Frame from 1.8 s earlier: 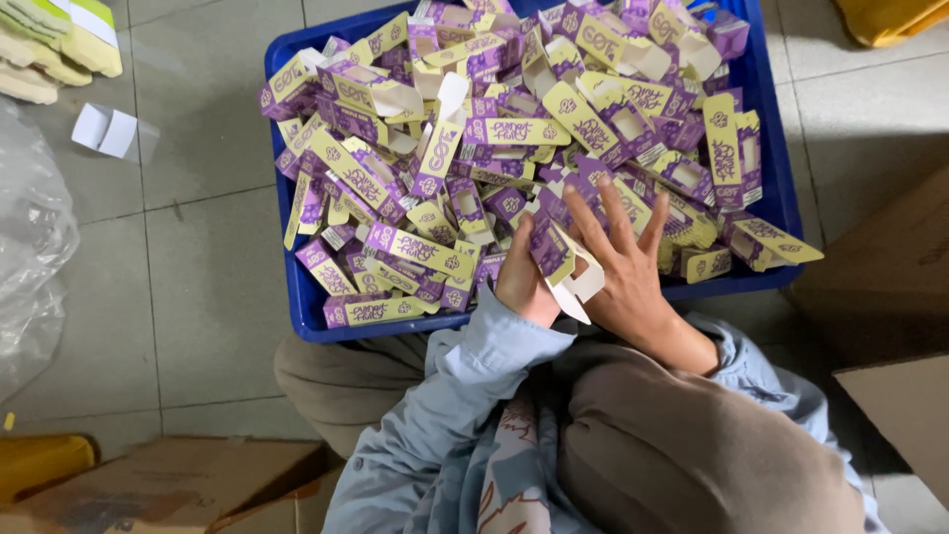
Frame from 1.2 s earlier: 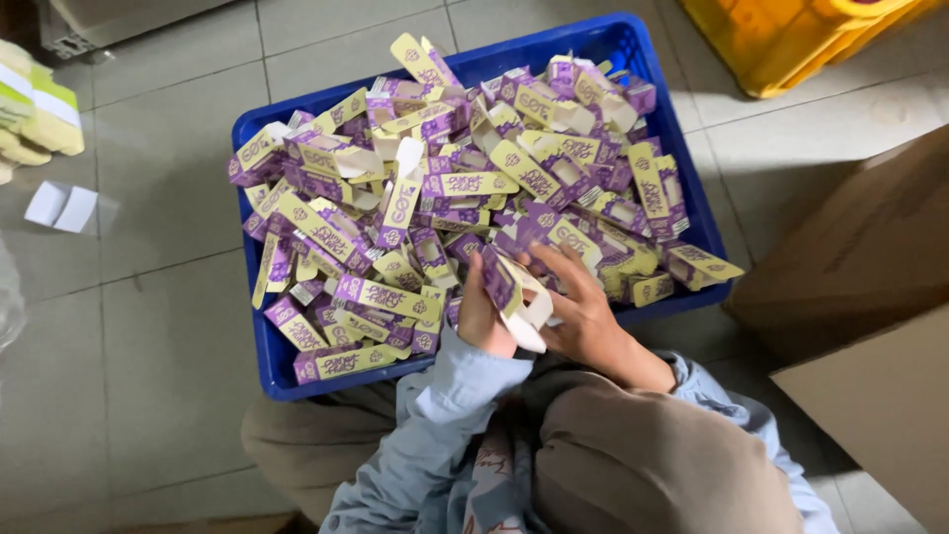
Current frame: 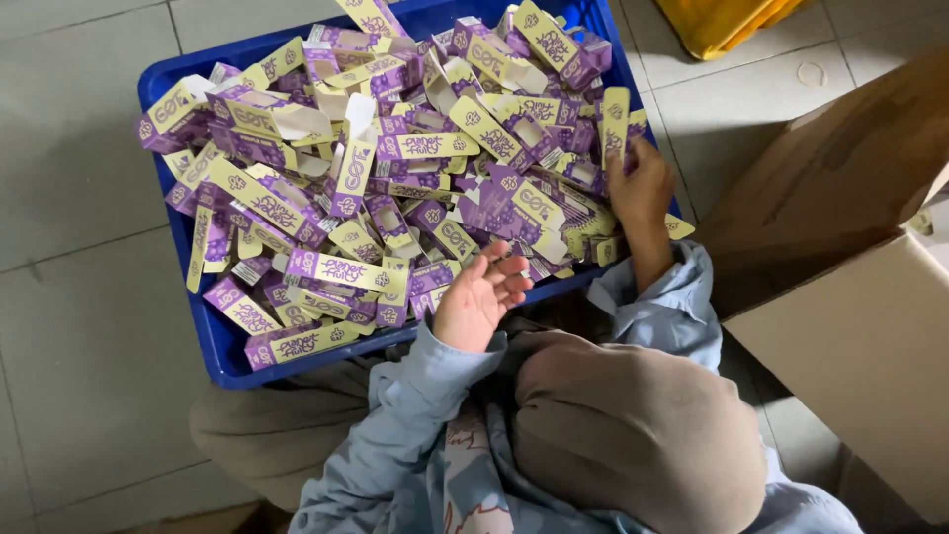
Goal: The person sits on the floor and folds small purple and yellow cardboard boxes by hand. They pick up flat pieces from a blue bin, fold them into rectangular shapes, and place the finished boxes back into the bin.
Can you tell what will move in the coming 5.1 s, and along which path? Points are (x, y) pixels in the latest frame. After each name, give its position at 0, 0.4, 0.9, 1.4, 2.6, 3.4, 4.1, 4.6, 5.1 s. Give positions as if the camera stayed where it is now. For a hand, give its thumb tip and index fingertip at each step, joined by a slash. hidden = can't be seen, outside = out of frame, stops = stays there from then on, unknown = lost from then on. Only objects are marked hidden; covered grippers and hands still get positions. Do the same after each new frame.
purple and yellow cardboard box: (519, 211) (519, 211) (519, 211) (519, 211) (519, 211) (521, 212) (543, 190) stops
left hand: (477, 259)/(500, 245) (453, 252)/(466, 234) (450, 256)/(462, 236) (448, 255)/(460, 236) (486, 277)/(446, 261) (491, 300)/(449, 280) (474, 299)/(431, 280) (477, 290)/(450, 284) (475, 291)/(443, 267)
right hand: (609, 157)/(622, 156) (584, 171)/(591, 157) (580, 194)/(583, 156) (535, 167)/(545, 129) (564, 239)/(571, 200) (528, 234)/(528, 204) (600, 188)/(611, 144) (685, 356)/(686, 310) (570, 271)/(568, 234)

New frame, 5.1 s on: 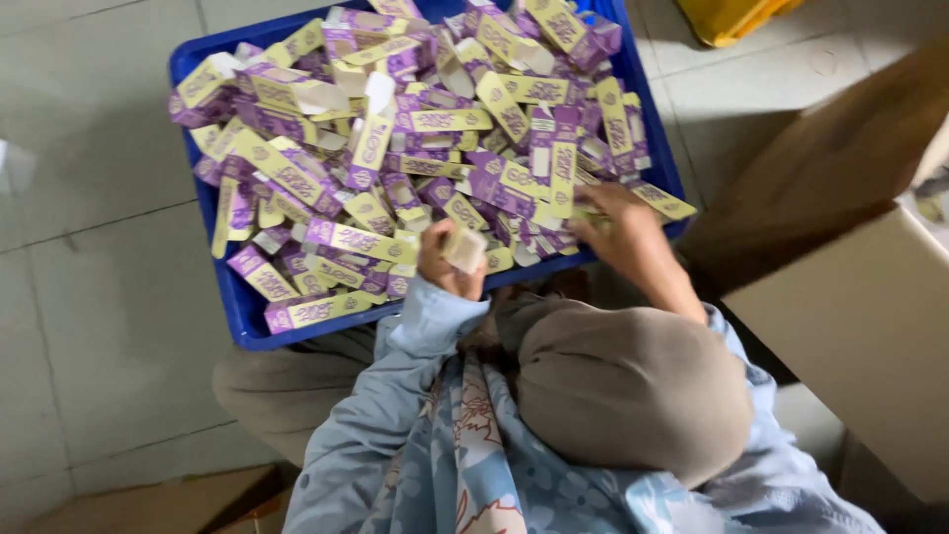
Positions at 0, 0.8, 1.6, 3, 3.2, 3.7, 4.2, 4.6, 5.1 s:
purple and yellow cardboard box: (463, 249) (388, 70) (346, 75) stops
purple and yellow cardboard box: (553, 159) (546, 133) (482, 160) (491, 146) (482, 156) (509, 197) (512, 188) (515, 193) (523, 201)
left hand: (484, 249)/(453, 225) (406, 101)/(369, 72) (529, 186)/(519, 154) (510, 169)/(480, 135) (515, 179)/(502, 171) (509, 196)/(520, 185) (522, 189)/(497, 135) (530, 195)/(503, 132) (536, 208)/(519, 156)
right hand: (577, 230)/(576, 193) (544, 148)/(571, 118) (514, 182)/(509, 174) (503, 177)/(516, 136) (497, 185)/(498, 152) (507, 180)/(504, 152) (514, 172)/(529, 133) (513, 185)/(524, 145) (517, 191)/(525, 172)

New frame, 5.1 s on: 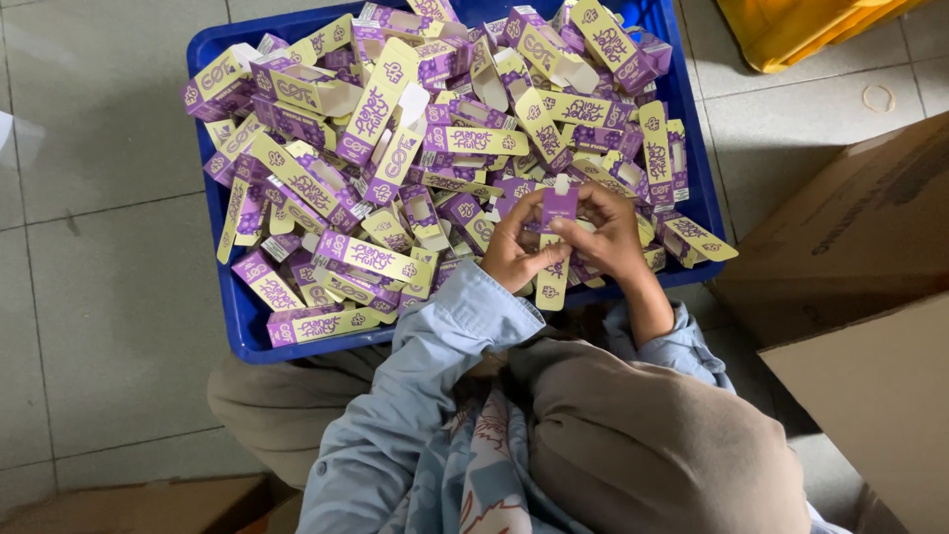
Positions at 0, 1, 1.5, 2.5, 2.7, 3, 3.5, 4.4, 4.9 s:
left hand: (568, 245)/(553, 188) (574, 253)/(559, 191) (574, 262)/(562, 197) (573, 259)/(559, 210) (570, 258)/(556, 210) (570, 251)/(560, 205) (574, 245)/(560, 205) (561, 259)/(538, 192) (561, 266)/(542, 187)
right hand: (550, 227)/(560, 206) (555, 228)/(567, 196) (558, 233)/(570, 196) (570, 223)/(591, 213) (569, 222)/(562, 218) (561, 233)/(568, 226) (558, 242)/(570, 211) (569, 218)/(563, 216) (568, 223)/(564, 211)

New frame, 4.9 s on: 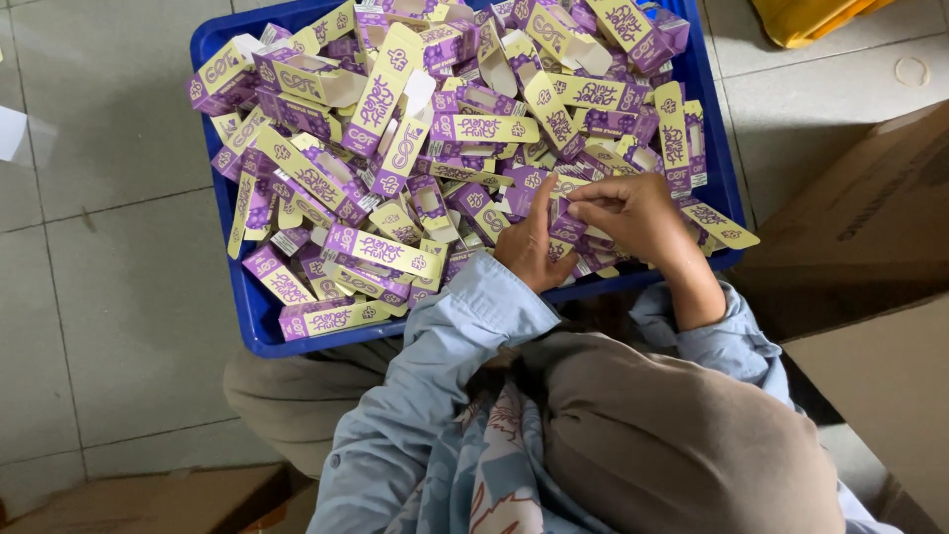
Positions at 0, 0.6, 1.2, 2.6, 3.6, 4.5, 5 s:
purple and yellow cardboard box: (565, 223) (560, 223) (546, 210) (324, 141) stops
purple and yellow cardboard box: (537, 184) (537, 184) hidden (550, 188) (534, 193) (557, 215) (565, 227)
left hand: (573, 257)/(552, 177) (576, 254)/(553, 174) (566, 229)/(535, 177) (292, 177)/(210, 168) (555, 199)/(542, 214) (563, 224)/(545, 174) (562, 241)/(554, 194)
right hand: (579, 214)/(575, 201) (579, 204)/(585, 223) (545, 218)/(537, 197) (565, 202)/(560, 185) (545, 223)/(546, 246) (560, 224)/(568, 173) (563, 247)/(568, 193)

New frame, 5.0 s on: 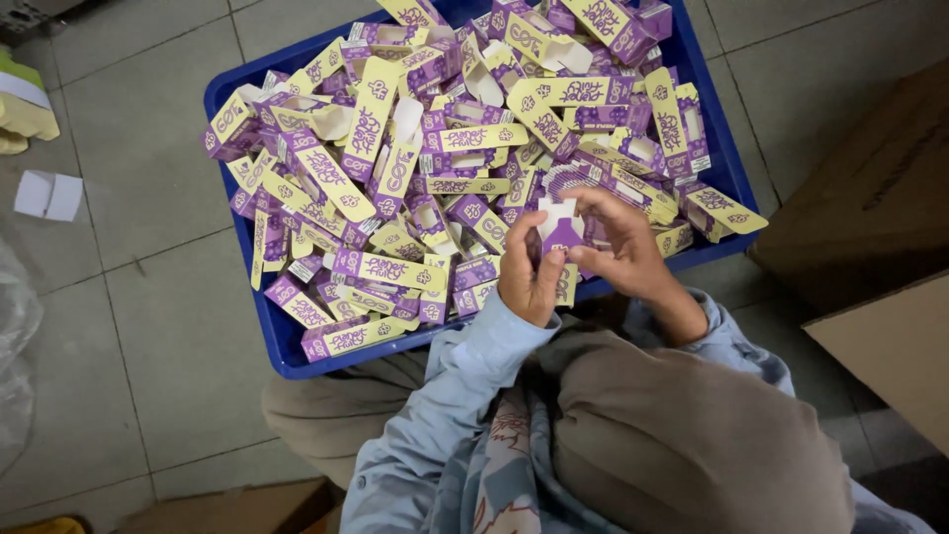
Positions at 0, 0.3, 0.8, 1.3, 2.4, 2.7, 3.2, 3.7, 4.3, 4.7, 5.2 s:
purple and yellow cardboard box: (560, 234) (569, 248) (576, 266) (564, 269) (561, 280) (562, 285) (564, 285) (536, 247) (551, 218) (528, 197) (551, 252)
left hand: (557, 249)/(546, 203) (566, 264)/(549, 226) (575, 273)/(576, 240) (578, 296)/(553, 257) (577, 305)/(563, 285) (570, 304)/(569, 295) (568, 305)/(577, 301) (542, 253)/(532, 216) (506, 191)/(543, 188) (470, 197)/(468, 183) (552, 273)/(559, 262)
right hand: (563, 254)/(563, 200) (573, 263)/(570, 235) (582, 276)/(586, 257) (585, 282)/(575, 265) (580, 292)/(576, 280) (577, 298)/(577, 291) (571, 291)/(576, 260) (581, 257)/(550, 223) (548, 247)/(569, 214) (627, 218)/(632, 212) (588, 245)/(564, 247)

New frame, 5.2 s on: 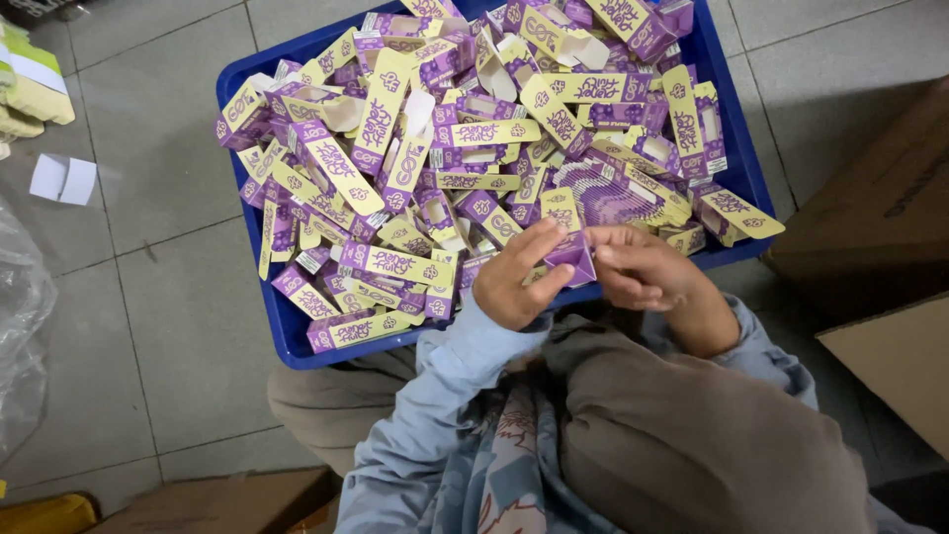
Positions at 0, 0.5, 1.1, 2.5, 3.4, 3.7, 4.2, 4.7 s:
purple and yellow cardboard box: (568, 252) (572, 260) (564, 259) (570, 267) (449, 215) (338, 120) (369, 153) (369, 153)
purple and yellow cardboard box: (630, 188) (630, 188) (630, 188) (630, 188) (630, 188) (627, 187) (575, 221) (553, 211)
left hand: (569, 275)/(576, 264) (553, 291)/(581, 284) (558, 279)/(578, 281) (569, 284)/(582, 285) (427, 220)/(377, 197) (347, 150)/(226, 137) (556, 221)/(567, 188) (563, 190)/(556, 198)
right hand: (606, 246)/(580, 247) (608, 251)/(588, 257) (598, 263)/(562, 251) (599, 243)/(586, 270) (655, 261)/(552, 215) (622, 196)/(633, 188) (612, 229)/(584, 210) (551, 237)/(559, 242)

